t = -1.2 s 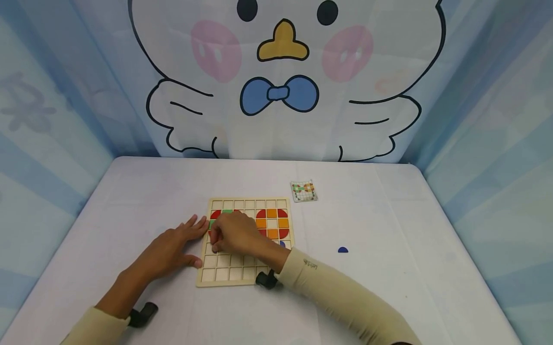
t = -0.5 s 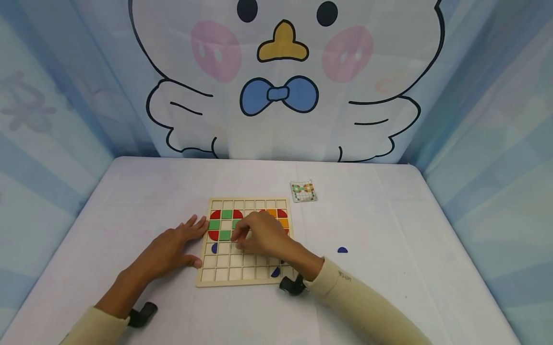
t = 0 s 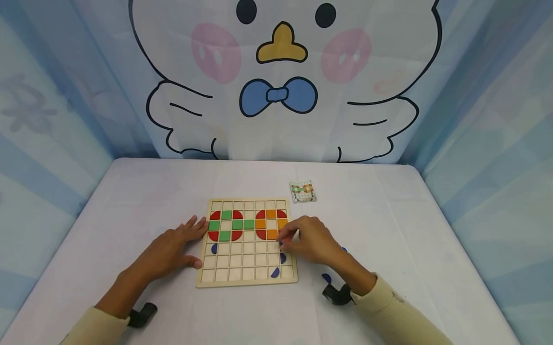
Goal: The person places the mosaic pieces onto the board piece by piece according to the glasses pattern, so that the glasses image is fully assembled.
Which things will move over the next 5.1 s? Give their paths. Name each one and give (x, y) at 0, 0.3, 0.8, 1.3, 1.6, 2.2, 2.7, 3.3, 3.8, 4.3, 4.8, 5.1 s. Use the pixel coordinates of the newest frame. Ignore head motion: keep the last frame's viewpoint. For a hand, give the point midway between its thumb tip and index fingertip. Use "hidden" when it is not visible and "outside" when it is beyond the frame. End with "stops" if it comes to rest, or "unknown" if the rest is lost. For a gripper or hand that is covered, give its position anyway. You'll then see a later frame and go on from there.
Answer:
blue semicircle mosaic piece: (345, 249) (342, 250) (337, 251) (333, 252) hidden hidden hidden (240, 250) (213, 261) stops
right hand: (281, 243) (304, 246) (337, 243) (334, 246) (335, 249) (314, 249) (283, 245) (243, 248) (216, 256) (214, 258) (224, 253) (247, 251)

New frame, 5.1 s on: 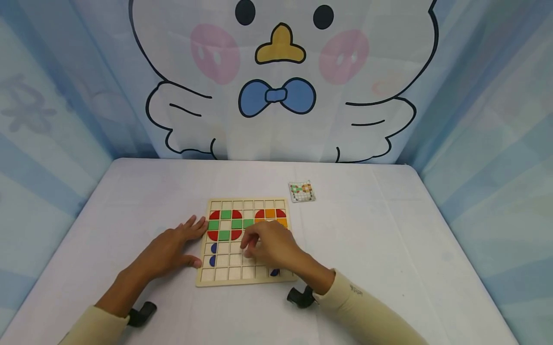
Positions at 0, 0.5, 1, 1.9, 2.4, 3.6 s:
blue semicircle mosaic piece: (325, 277) (325, 277) (326, 278) (318, 271) (302, 269) (250, 270)
right hand: (247, 250) (294, 252) (322, 266) (317, 273) (305, 269) (252, 270)

